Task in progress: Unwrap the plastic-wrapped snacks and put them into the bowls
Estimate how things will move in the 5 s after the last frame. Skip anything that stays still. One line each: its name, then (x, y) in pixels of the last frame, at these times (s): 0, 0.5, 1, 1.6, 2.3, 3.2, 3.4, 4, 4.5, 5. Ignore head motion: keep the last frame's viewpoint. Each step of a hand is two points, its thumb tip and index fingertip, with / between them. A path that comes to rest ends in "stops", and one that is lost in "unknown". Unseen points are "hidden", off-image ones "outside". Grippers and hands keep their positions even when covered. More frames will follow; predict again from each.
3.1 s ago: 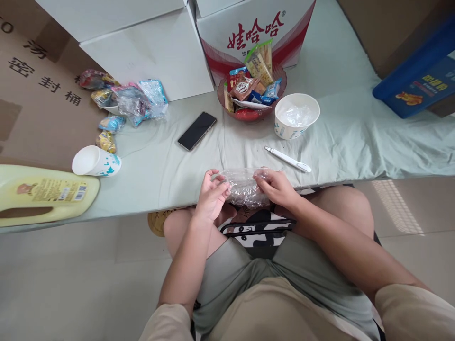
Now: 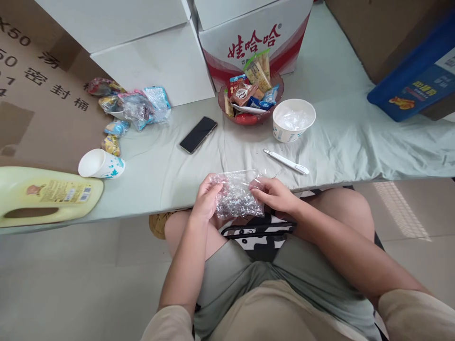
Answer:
clear plastic wrap: (237, 196) (237, 191) (241, 191) (240, 189) (246, 188) (242, 194) (242, 196) (247, 135) (303, 112) (298, 116)
left hand: (224, 183)/(220, 181) (230, 182)/(226, 182) (223, 187)/(222, 183) (227, 192)/(224, 179) (240, 193)/(237, 177) (238, 189)/(237, 187) (241, 191)/(237, 184) (240, 142)/(235, 143) (291, 123)/(292, 118) (292, 93)/(288, 97)
right hand: (251, 191)/(254, 196) (252, 192)/(250, 191) (256, 182)/(250, 180) (253, 188)/(257, 177) (252, 195)/(255, 193) (247, 201)/(244, 175) (247, 192)/(245, 186) (253, 182)/(251, 186) (249, 183)/(247, 187) (248, 183)/(246, 186)

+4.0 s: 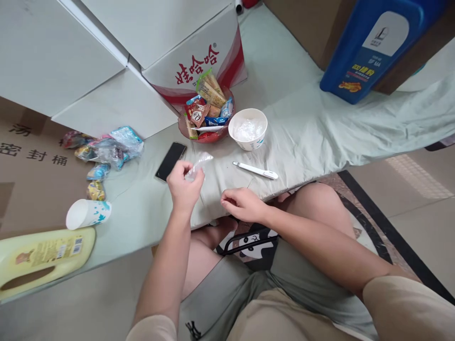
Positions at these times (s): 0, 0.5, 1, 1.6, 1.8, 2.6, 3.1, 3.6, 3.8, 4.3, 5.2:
clear plastic wrap: (199, 164) (257, 122) (250, 129) hidden hidden hidden hidden hidden hidden hidden hidden
clear plastic wrap: (108, 151) (108, 151) (108, 151) (108, 151) (108, 151) (99, 164) (173, 198) (217, 213) (214, 214) (183, 195) (198, 190)
dark brown cocoa snack packet: hidden hidden hidden hidden (100, 158) (94, 168) (166, 200) (212, 213) (209, 213) (181, 198) (194, 191)
white pen-shaped utility knife: (257, 170) (257, 170) (257, 170) (257, 170) (257, 170) (257, 170) (257, 170) (257, 170) (257, 170) (247, 172) (215, 198)
left hand: (200, 169)/(193, 173) (252, 132)/(250, 128) (236, 110)/(234, 114) (140, 184)/(144, 187) (134, 183)/(137, 180) (111, 174)/(106, 170) (158, 196)/(167, 187) (201, 204)/(222, 201) (206, 210)/(215, 200) (163, 200)/(186, 188) (206, 198)/(194, 187)
right hand: (223, 203)/(224, 207) (221, 204)/(221, 208) (221, 204)/(221, 207) (223, 209)/(225, 213) (221, 209)/(225, 214) (219, 209)/(223, 213) (219, 211)/(217, 205) (220, 204)/(220, 192) (219, 201)/(220, 191) (250, 174)/(250, 171) (222, 198)/(219, 198)

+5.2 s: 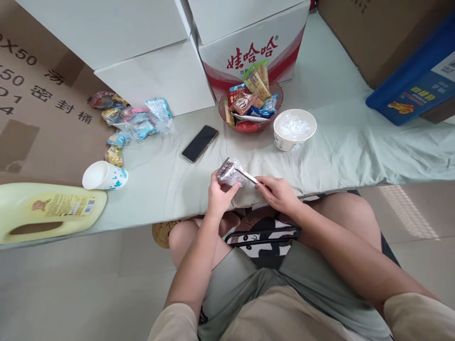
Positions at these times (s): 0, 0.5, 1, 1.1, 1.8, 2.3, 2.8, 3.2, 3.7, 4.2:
clear plastic wrap: (230, 173) (219, 174) (232, 182) (233, 188) (237, 189) (240, 172) (232, 174) (238, 189) (241, 190) (241, 198)
dark brown cocoa snack packet: (230, 172) (218, 174) (237, 182) (239, 188) (242, 189) (239, 171) (238, 172) (238, 176) (240, 178) (260, 185)
white pen-shaped utility knife: (256, 182) (273, 163) (281, 162) stops
left hand: (239, 182)/(224, 170) (219, 175)/(213, 170) (217, 175)/(216, 179) (217, 175)/(214, 179) (224, 186)/(225, 182) (220, 181)/(217, 172) (205, 184)/(211, 187) (216, 184)/(220, 179) (228, 183)/(227, 184) (235, 182)/(230, 188)
right hand: (257, 185)/(250, 186) (272, 172)/(268, 165) (250, 195)/(245, 179) (252, 192)/(246, 180) (251, 184)/(242, 181) (266, 177)/(262, 164) (260, 179)/(255, 169) (256, 188)/(254, 188) (258, 187)/(247, 174) (253, 191)/(247, 173)

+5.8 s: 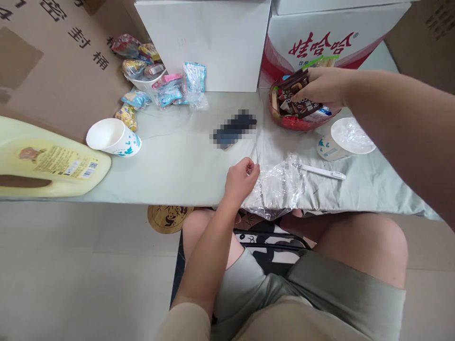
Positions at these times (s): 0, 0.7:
dark brown cocoa snack packet: (299, 95) (292, 102)
right hand: (292, 91)/(296, 92) (296, 102)/(306, 111)

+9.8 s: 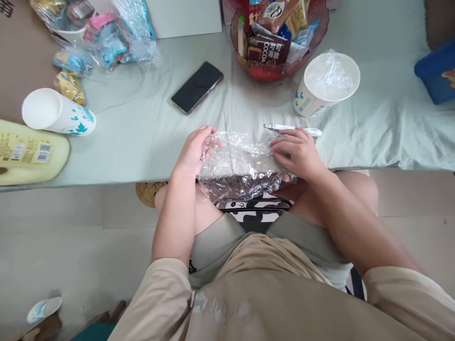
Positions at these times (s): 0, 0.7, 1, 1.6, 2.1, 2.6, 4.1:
clear plastic wrap: (242, 166) (243, 157) (247, 160) (245, 157) (249, 153) (243, 156) (246, 137)
left hand: (209, 122)/(217, 133) (220, 133)/(219, 135) (212, 131)/(212, 136) (216, 137)/(210, 127) (213, 129)/(211, 140) (211, 126)/(207, 138) (182, 115)/(197, 125)
right hand: (274, 150)/(271, 150) (277, 152)/(273, 155) (290, 148)/(284, 147) (289, 146)/(282, 147) (298, 141)/(295, 145) unknown

